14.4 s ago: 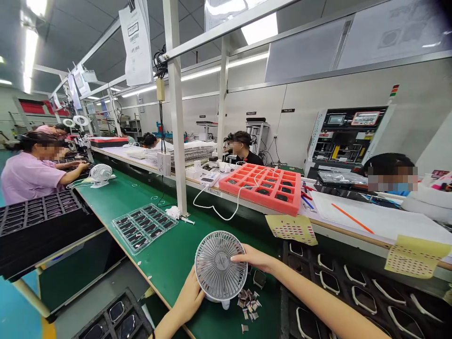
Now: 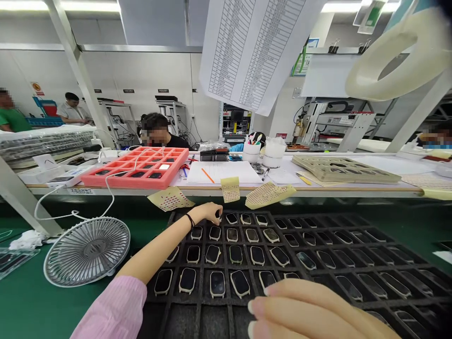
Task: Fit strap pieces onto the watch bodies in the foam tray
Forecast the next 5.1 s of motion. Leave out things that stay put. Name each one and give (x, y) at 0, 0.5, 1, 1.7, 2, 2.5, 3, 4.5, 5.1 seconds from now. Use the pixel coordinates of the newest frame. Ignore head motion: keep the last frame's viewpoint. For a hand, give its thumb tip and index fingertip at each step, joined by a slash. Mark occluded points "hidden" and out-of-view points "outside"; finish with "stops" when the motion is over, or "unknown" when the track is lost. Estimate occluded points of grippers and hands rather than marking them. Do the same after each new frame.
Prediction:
stack of silver watch bodies: (218, 214) (220, 215) (223, 216) (225, 219) (224, 219) (226, 221) (229, 218) (237, 212) (212, 229)

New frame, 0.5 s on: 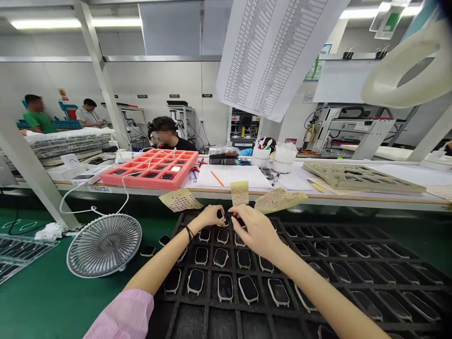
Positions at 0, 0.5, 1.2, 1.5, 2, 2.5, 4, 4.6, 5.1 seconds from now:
stack of silver watch bodies: (229, 217) (231, 218) (234, 221) (233, 221) (235, 223) (237, 221) (245, 215) (221, 230) (197, 245)
right hand: (234, 221)/(227, 217) (238, 226)/(233, 211) (239, 227)/(236, 210) (237, 228)/(236, 210) (238, 227)/(236, 209) (239, 227)/(235, 209) (256, 215)/(253, 209) (212, 231)/(212, 222) (196, 233)/(190, 232)

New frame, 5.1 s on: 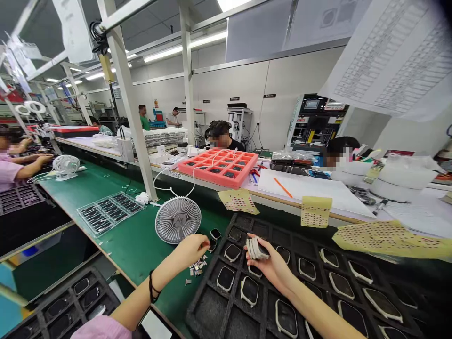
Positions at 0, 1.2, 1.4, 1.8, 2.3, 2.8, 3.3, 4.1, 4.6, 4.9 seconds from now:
stack of silver watch bodies: (256, 249) (260, 245) (260, 246) (260, 247) (256, 254) (255, 252) (255, 253) (261, 247) (267, 245) (269, 245)
small metal strap piece: hidden hidden hidden hidden hidden hidden (203, 258) (253, 244) (259, 237) (262, 234)
left hand: (208, 245)/(210, 247) (246, 250)/(251, 250) (244, 249)/(250, 249) (248, 252)/(253, 255) (252, 260)/(243, 251) (208, 246)/(208, 248) (199, 258)/(201, 262) (256, 243)/(253, 243) (262, 238)/(261, 237) (263, 237)/(265, 233)
right hand: (257, 236)/(248, 233) (262, 234)/(250, 232) (262, 235)/(249, 233) (259, 235)/(246, 235) (253, 242)/(245, 248) (256, 240)/(242, 237) (256, 241)/(242, 238) (264, 235)/(253, 226) (269, 236)/(265, 223) unknown

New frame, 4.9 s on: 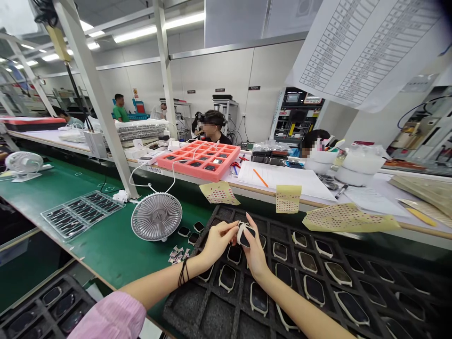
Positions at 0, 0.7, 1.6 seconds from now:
stack of silver watch bodies: (244, 234) (258, 229) (261, 230)
small metal strap piece: (239, 225) (253, 218) (253, 223)
left hand: (239, 228)/(242, 224) (253, 222)/(256, 218) (249, 241)/(260, 222)

